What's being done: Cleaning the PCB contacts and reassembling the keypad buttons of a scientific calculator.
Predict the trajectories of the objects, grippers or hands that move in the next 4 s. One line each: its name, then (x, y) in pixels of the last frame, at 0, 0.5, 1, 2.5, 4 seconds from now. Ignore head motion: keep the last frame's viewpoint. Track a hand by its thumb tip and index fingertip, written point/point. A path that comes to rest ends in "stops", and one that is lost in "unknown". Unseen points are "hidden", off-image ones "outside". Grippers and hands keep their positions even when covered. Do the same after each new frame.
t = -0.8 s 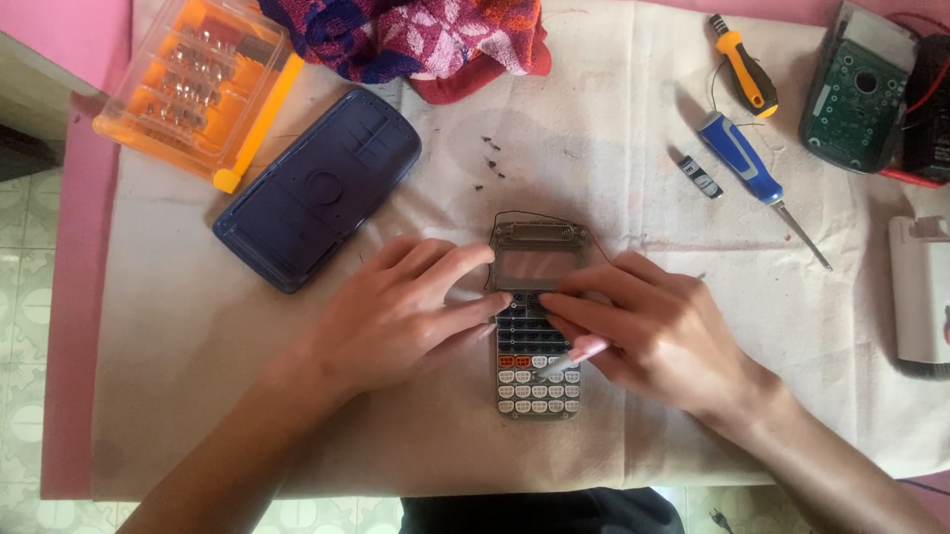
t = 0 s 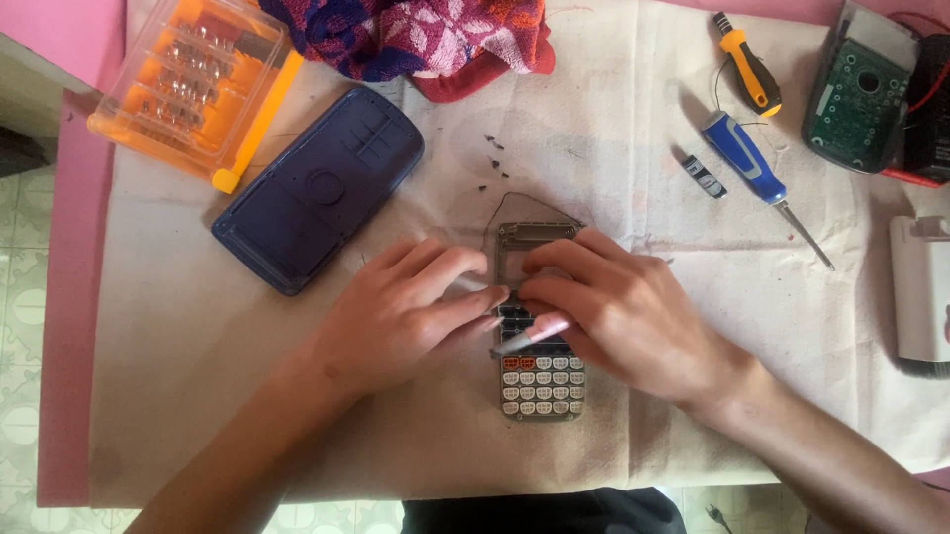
small pink-handled brush: (534, 332) (544, 324) (665, 455) (829, 362) (627, 352)
small blue-gray calculator button: hidden hidden hidden (692, 390) (576, 318)
left hand: (500, 312)/(497, 292) (484, 296)/(492, 276) (590, 375)/(587, 385) (701, 401)/(704, 376) (593, 344)/(588, 325)
right hand: (526, 312)/(526, 297) (535, 306)/(526, 286) (609, 388)/(596, 341) (726, 404)/(748, 395) (663, 398)/(651, 444)

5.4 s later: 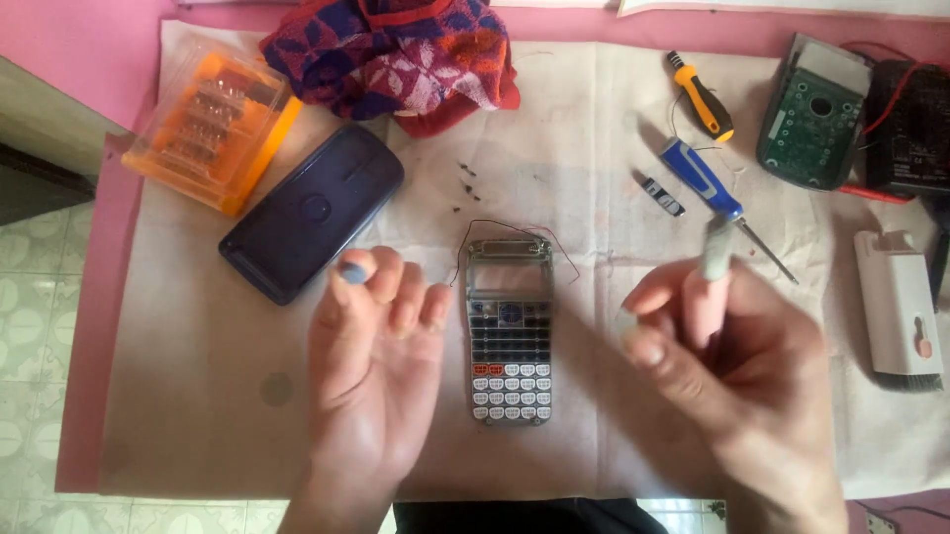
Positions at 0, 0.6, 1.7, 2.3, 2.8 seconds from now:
small pink-handled brush: (710, 285) (592, 326) (553, 408) (497, 316) (488, 317)
small blue-gray calculator button: (352, 273) (517, 331) hidden (478, 303) hidden
left hand: (346, 289)/(358, 268) (505, 331)/(538, 339) (519, 358)/(513, 397) (423, 323)/(412, 277) (423, 327)/(411, 278)
right hand: (640, 339)/(706, 370) (541, 344)/(540, 299) (546, 380)/(538, 342) (501, 322)/(488, 302) (490, 323)/(475, 292)

